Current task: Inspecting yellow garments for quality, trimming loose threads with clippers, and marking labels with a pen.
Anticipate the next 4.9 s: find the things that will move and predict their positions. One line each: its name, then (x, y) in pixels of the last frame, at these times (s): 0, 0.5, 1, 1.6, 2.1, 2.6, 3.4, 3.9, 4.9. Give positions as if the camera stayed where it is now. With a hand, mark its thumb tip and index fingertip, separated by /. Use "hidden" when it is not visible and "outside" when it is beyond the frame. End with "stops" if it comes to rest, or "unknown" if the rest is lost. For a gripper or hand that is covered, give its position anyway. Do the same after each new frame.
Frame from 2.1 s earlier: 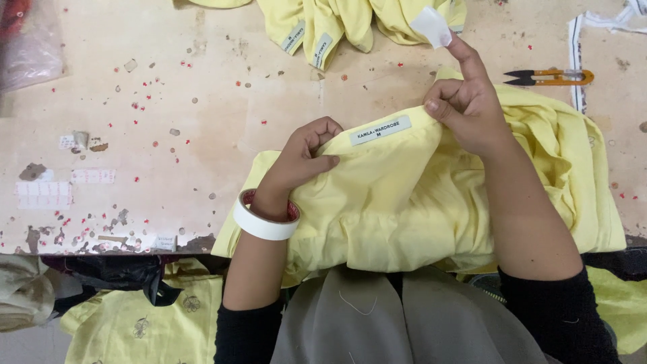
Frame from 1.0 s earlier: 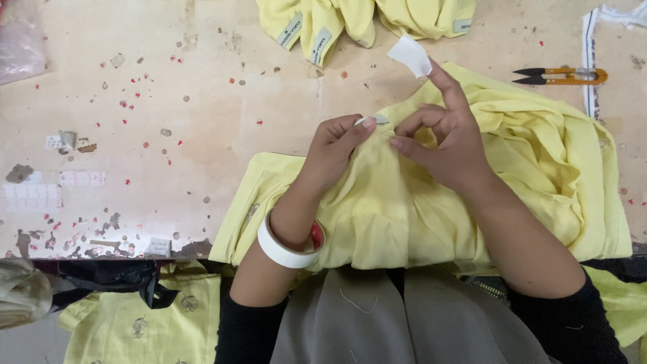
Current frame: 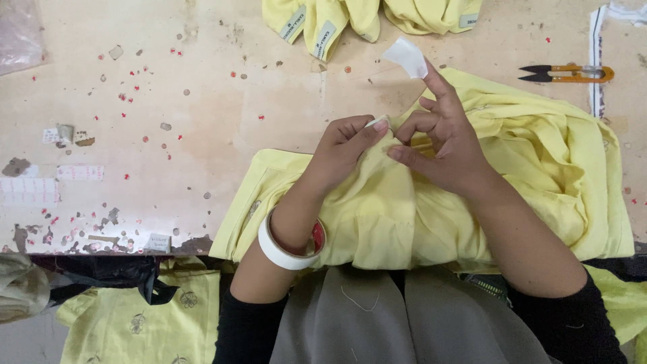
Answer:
yellow garment with neck label: (425, 187) (430, 189) (432, 187) (423, 190) (415, 187) (420, 178) stops
piece of white tape: (405, 58) (463, 60) (511, 27) (502, 34) stops
orange thread clippers: (566, 74) (566, 74) (566, 74) (547, 80) (416, 120) (416, 122) (405, 153) stops
left hand: (384, 122)/(353, 142) (385, 129)/(351, 147) (386, 139)/(368, 155) (382, 135)/(368, 154) (382, 131)/(372, 150) (370, 124)/(365, 142) (377, 127)/(364, 145) (378, 127)/(365, 144) (370, 127)/(364, 144)
right hand: (389, 150)/(422, 66) (476, 56)/(483, 50) (487, 34)/(527, 22) (543, 90)/(548, 68) (403, 136)/(410, 110) (406, 134)/(408, 137) (394, 150)/(405, 164) stops

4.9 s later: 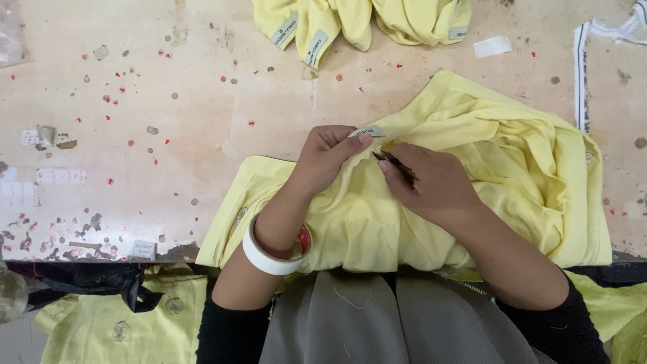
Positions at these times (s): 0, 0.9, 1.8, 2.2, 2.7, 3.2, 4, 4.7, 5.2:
orange thread clippers: (397, 166) (392, 161) (399, 161) (399, 169) (399, 168) (399, 168) (446, 155) (410, 173) (409, 161)
left hand: (362, 136)/(356, 152) (365, 134)/(355, 151) (367, 138)/(353, 157) (373, 138)/(356, 158) (370, 138)/(354, 157) (371, 138)/(354, 157) (374, 141)/(355, 160) (376, 142)/(358, 160) (371, 136)/(359, 157)
right hand: (386, 161)/(395, 170) (383, 155)/(388, 170) (407, 147)/(393, 173) (387, 165)/(398, 176) (388, 163)/(399, 175) (386, 161)/(399, 176) (405, 149)/(416, 135) (383, 160)/(383, 157) (382, 160)/(390, 175)

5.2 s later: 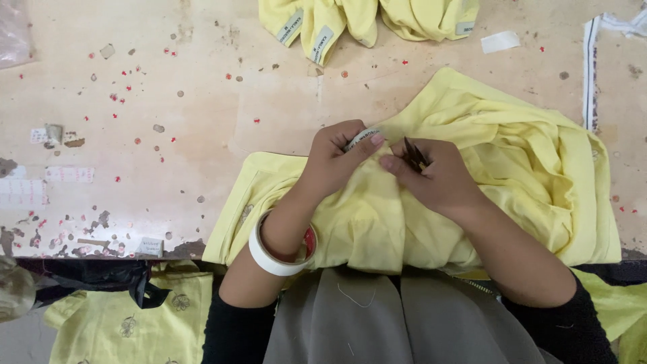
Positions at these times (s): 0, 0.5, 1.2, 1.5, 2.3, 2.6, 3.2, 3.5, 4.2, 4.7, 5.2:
yellow garment with neck label: (420, 187) (421, 187) (423, 188) (423, 188) (420, 189) (420, 187) (423, 190) (421, 197) (416, 200) (427, 192) (425, 189)
piece of white tape: (499, 41) (499, 41) (499, 41) (499, 41) (499, 41) (499, 41) (499, 41) (499, 41) (377, 77) (395, 91) (372, 159)
orange thread clippers: (414, 157) (420, 154) (424, 152) (424, 150) (428, 150) (427, 150) (590, 53) (582, 56) (569, 60) stops
left hand: (377, 133)/(365, 153) (388, 149)/(366, 163) (385, 166)/(370, 167) (378, 160)/(371, 162) (371, 148)/(368, 161) (376, 144)/(368, 167) (367, 141)/(343, 160) (369, 142)/(345, 164) (372, 150)/(377, 157) (358, 135)/(352, 161) (371, 157)/(370, 161)
right hand: (388, 156)/(395, 171) (384, 166)/(397, 166) (386, 167)/(399, 162) (387, 163)/(402, 160) (392, 160)/(401, 165) (393, 165)/(406, 166) (571, 83)/(582, 49) (531, 40)/(581, 9) (379, 182)/(384, 86) (401, 140)/(404, 86) (355, 168)/(375, 120)

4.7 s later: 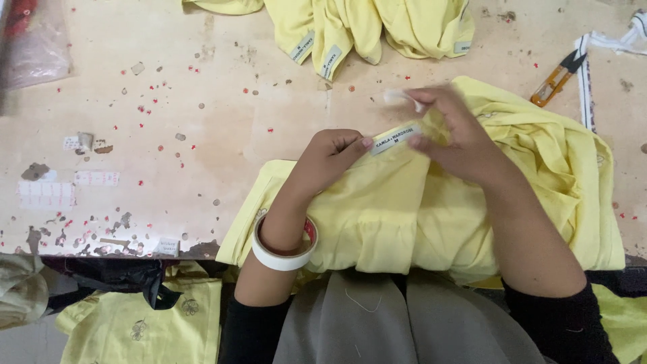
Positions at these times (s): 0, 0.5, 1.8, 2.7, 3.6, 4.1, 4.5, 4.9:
yellow garment with neck label: (430, 189) (428, 186) (438, 193) (437, 172) (441, 193) (463, 208) (458, 210) (449, 205)
piece of white tape: (399, 98) (379, 159) hidden (378, 145) (378, 145) (386, 192) (387, 188) (387, 184)
purple pen with charm: hidden hidden outside hidden (621, 159) (453, 212) (504, 188) (599, 86)
tangled white fabric strip: (625, 39) (625, 39) hidden (637, 16) (527, 51) stops
left hand: (366, 138)/(360, 162) (378, 156)/(377, 161) (376, 162)/(386, 146) (398, 155)/(400, 117) (379, 211)/(375, 195) (373, 230)/(381, 212) (389, 192)/(391, 178) (388, 194)/(391, 180)
right hand: (405, 141)/(408, 93) (363, 167)/(381, 123) outside (633, 58)/outside (639, 132)/(602, 110) (424, 194)/(433, 183) (481, 162)/(464, 164) (591, 78)/(600, 75)

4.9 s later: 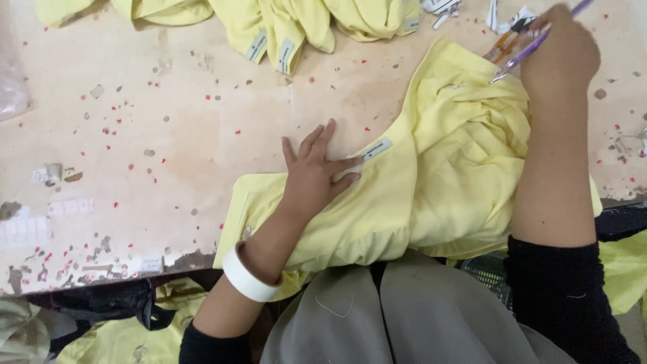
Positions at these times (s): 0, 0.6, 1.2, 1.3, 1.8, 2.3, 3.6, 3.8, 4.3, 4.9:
yellow garment with neck label: (414, 177) (421, 175) (425, 173) (424, 167) stops
purple pen with charm: (536, 42) (448, 90) (423, 134) (412, 129) (393, 139) (393, 140) (395, 137) (394, 136) (397, 125) (398, 127)
left hand: (357, 176)/(358, 163) (357, 176)/(358, 161) (357, 183)/(355, 157) (356, 182)/(354, 156) (356, 181)/(349, 154) stops
right hand: (527, 36)/(535, 32) (445, 64)/(417, 80) (352, 161)/(372, 155) (349, 161)/(368, 161) (346, 158)/(361, 161) (346, 157)/(360, 161) (346, 149)/(363, 156) (347, 150)/(364, 155) (350, 149)/(367, 151) (352, 144)/(368, 148)

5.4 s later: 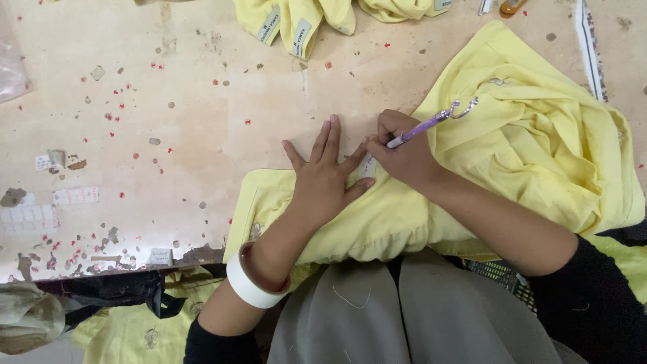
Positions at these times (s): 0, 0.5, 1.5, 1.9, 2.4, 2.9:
purple pen with charm: (424, 126) (447, 145) (426, 145) stops
right hand: (372, 139)/(389, 144) (365, 152)/(387, 143) (373, 158)/(388, 162) (375, 155)/(391, 157) (374, 153)/(392, 158) (373, 150)/(393, 155)

